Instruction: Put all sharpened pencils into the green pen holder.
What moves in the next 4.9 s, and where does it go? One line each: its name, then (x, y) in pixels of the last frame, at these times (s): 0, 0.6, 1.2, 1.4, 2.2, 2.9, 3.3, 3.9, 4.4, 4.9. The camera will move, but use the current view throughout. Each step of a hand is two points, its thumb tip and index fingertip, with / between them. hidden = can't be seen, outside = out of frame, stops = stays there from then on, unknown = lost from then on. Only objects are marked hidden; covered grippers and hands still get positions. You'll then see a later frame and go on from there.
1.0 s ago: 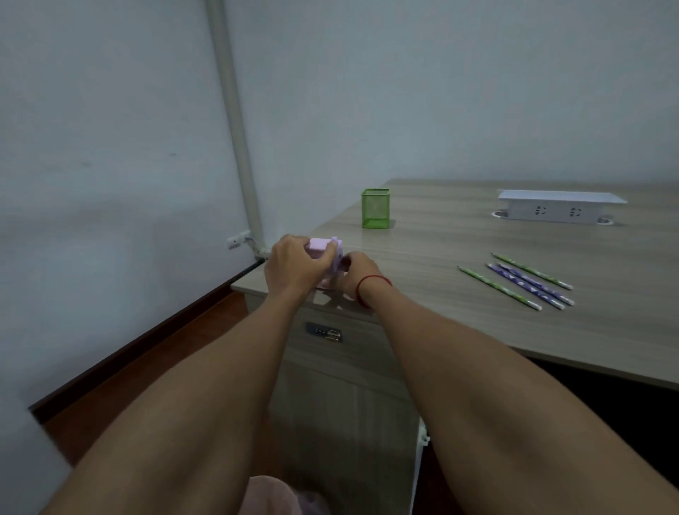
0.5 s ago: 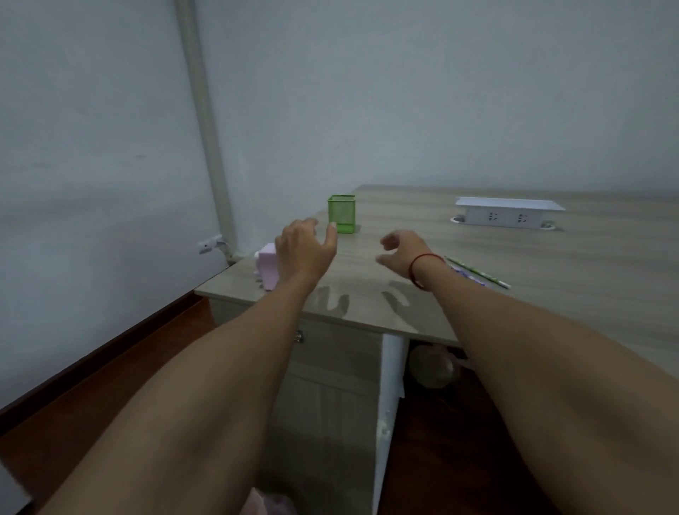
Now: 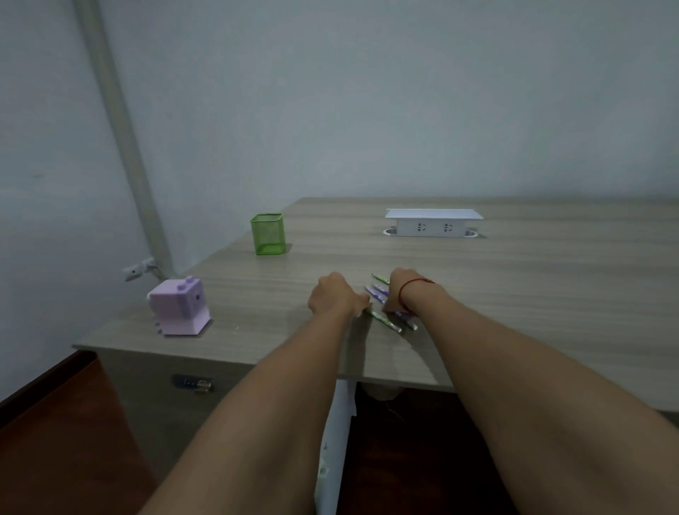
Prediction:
green patterned pencil: (379, 317) (306, 323) (248, 167) (251, 184) (254, 223) (254, 223) (254, 223) hidden hidden hidden
purple patterned pencil: (389, 306) (362, 281) (276, 160) (271, 183) (273, 206) (274, 224) (274, 224) (274, 224) (274, 224) hidden
purple patterned pencil: (390, 298) (390, 298) (390, 298) (390, 298) (390, 298) (400, 305) (338, 246) (252, 163) (256, 208) (259, 222)
green patterned pencil: (386, 282) hidden hidden hidden hidden (409, 294) (412, 282) (295, 158) (273, 194) (271, 217)
left hand: (366, 294)/(336, 285) (309, 298)/(301, 296) (248, 160)/(243, 156) (249, 179)/(247, 178) (291, 204)/(272, 203) (387, 294)/(368, 284) (371, 288)/(364, 277) (254, 161)/(248, 156) (256, 203)/(253, 200) (254, 205)/(249, 201)
right hand: (389, 314)/(399, 299) (369, 280)/(363, 265) (276, 160)/(281, 159) (271, 184)/(275, 182) (303, 201)/(310, 186) (421, 300)/(414, 289) (426, 291)/(423, 281) (289, 169)/(295, 169) (273, 194)/(274, 194) (269, 207)/(278, 205)

